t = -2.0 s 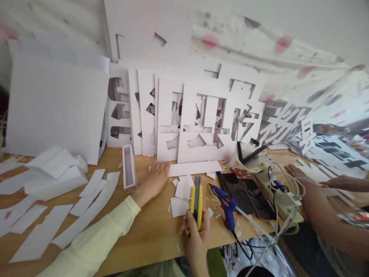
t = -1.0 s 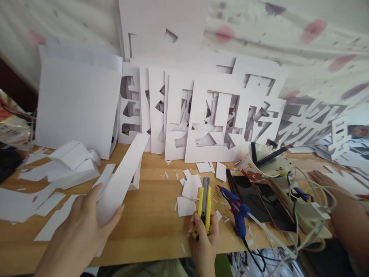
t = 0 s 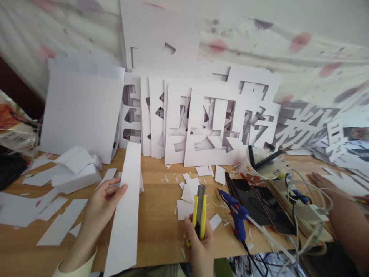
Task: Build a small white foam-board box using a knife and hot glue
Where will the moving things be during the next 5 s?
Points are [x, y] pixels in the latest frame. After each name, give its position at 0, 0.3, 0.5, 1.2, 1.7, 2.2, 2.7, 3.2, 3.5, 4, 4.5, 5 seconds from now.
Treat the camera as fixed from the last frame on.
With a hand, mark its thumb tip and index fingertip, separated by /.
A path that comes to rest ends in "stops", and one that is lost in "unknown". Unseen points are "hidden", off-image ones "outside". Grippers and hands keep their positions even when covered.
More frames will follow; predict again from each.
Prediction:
yellow utility knife: [199, 213] [173, 223] [185, 225] [219, 232] [213, 243] [224, 269] [223, 270] [218, 263] [216, 267] [212, 273] [207, 275] [206, 276]
long white foam-board strip: [126, 208] [139, 211] [148, 212] [178, 211] [169, 226] [174, 242] [173, 242] [172, 242] [171, 245] [168, 246] [166, 248] [164, 250]
narrow white foam-board box: [141, 181] [140, 179] [140, 178] [139, 176] [151, 213] [151, 210] [150, 211] [149, 212] [149, 212] [147, 213] [147, 215] [146, 217]
left hand: [129, 184]/[122, 182] [136, 193]/[127, 190] [127, 184]/[126, 186] [140, 169]/[131, 160] [151, 189]/[142, 177] [147, 177]/[144, 168] [146, 179]/[145, 168] [146, 178]/[151, 174] [145, 178]/[151, 176] [149, 190]/[151, 176] [148, 191]/[150, 176] [144, 209]/[150, 175]
right hand: [187, 217]/[187, 221] [150, 243]/[157, 230] [159, 244]/[169, 241] [193, 239]/[204, 244] [190, 254]/[200, 258] outside outside outside outside outside outside outside

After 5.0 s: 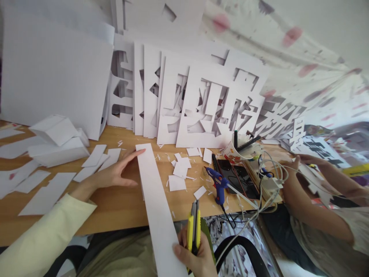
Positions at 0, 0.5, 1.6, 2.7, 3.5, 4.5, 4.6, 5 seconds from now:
yellow utility knife: [194, 227] [194, 228] hidden [167, 191] [182, 186] [176, 184] [176, 184] [158, 181]
long white foam-board strip: [159, 212] [160, 213] [169, 193] [164, 175] [156, 164] [168, 162] [167, 161] [148, 160]
narrow white foam-board box: [142, 185] [142, 185] [150, 181] [151, 172] [128, 183] [139, 187] [136, 188] [118, 193]
left hand: [139, 181]/[144, 151] [142, 181]/[145, 151] [142, 172]/[146, 155] [145, 159]/[159, 157] [112, 198]/[111, 168] [127, 196]/[133, 181] [123, 197]/[130, 182] [105, 205]/[112, 195]

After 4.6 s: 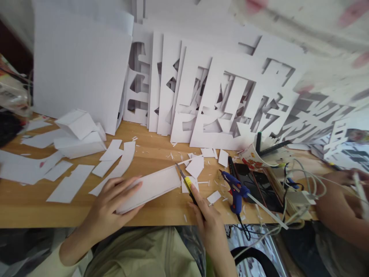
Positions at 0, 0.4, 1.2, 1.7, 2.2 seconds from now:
yellow utility knife: [190, 188] [171, 182] [170, 181] [168, 180] hidden
long white foam-board strip: [182, 163] [161, 159] stops
narrow white foam-board box: [150, 189] [132, 191] stops
left hand: [137, 196]/[144, 182] [119, 202]/[126, 193] [119, 201]/[129, 188] [117, 202]/[132, 193] [114, 206]/[129, 193]
right hand: [193, 204]/[189, 184] [176, 199]/[171, 180] [176, 197]/[170, 179] [180, 199]/[169, 178] unknown

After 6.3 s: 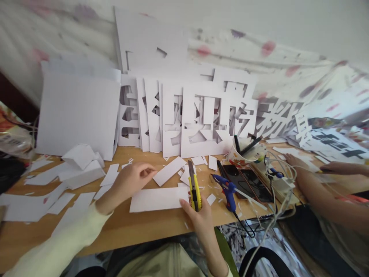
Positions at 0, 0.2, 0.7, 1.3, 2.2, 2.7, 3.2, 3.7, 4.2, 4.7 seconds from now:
yellow utility knife: [194, 187] [194, 188] [193, 189] [193, 187] [193, 192] [188, 184] [189, 190] [180, 182] [165, 178] [158, 180]
long white foam-board strip: [160, 200] [159, 200] [159, 201] [159, 199] [160, 209] [147, 200] [157, 198] [158, 195] [158, 190] [155, 190]
narrow white foam-board box: hidden hidden hidden hidden hidden [134, 196] [149, 192] [152, 193] [152, 194] [149, 197]
short white foam-board offcut: [169, 171] [170, 171] [153, 151] [165, 153] stops
left hand: [155, 174]/[153, 175] [168, 179]/[159, 172] [146, 149]/[145, 149] [148, 154]/[151, 158] [144, 212]/[135, 196] [125, 217]/[131, 210] [143, 233]/[161, 220] [154, 234]/[168, 220] [162, 235]/[172, 222] [162, 238]/[169, 223]
right hand: [182, 198]/[187, 197] [182, 199]/[188, 200] [183, 199]/[187, 199] [182, 199]/[186, 199] [183, 206]/[189, 209] [177, 194]/[179, 193] [178, 195]/[181, 193] [171, 192]/[175, 198] [153, 194]/[163, 193] [150, 196]/[160, 193]

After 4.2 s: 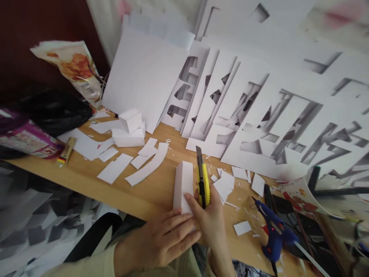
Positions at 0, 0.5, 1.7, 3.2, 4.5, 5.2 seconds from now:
yellow utility knife: [202, 179] [194, 176] [192, 177] [193, 175] [211, 184] [189, 183]
long white foam-board strip: [191, 188] [189, 186] [187, 197] stops
narrow white foam-board box: [183, 189] [179, 189] [177, 194] [178, 194] [183, 199] [182, 198]
left hand: [184, 241]/[198, 233] [183, 243]/[195, 232] [165, 198]/[171, 179] [168, 208]/[173, 181] [178, 186]/[189, 184] [177, 183]/[186, 185]
right hand: [186, 190]/[195, 194] [181, 190]/[191, 191] [177, 186]/[190, 199] [180, 186]/[191, 196] [205, 195]/[211, 175] [192, 215]/[190, 184]

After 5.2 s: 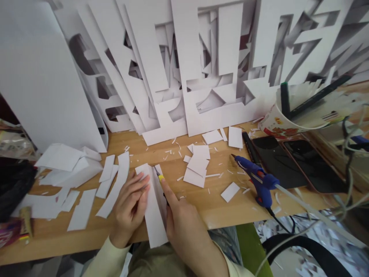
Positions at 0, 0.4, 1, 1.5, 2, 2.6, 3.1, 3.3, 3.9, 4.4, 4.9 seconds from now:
yellow utility knife: [161, 181] [160, 181] [160, 183] [161, 188] [162, 193] [164, 200] [167, 208] [169, 210] [170, 202] [165, 200] [164, 201]
right hand: [174, 211]/[164, 181] [173, 216]/[162, 184] [173, 218]/[161, 183] [174, 226]/[161, 188] [179, 236]/[163, 195] [181, 248]/[165, 202] [190, 266]/[168, 210] [189, 274]/[168, 212] [182, 253]/[170, 203] [178, 249]/[165, 202] [179, 251]/[165, 203]

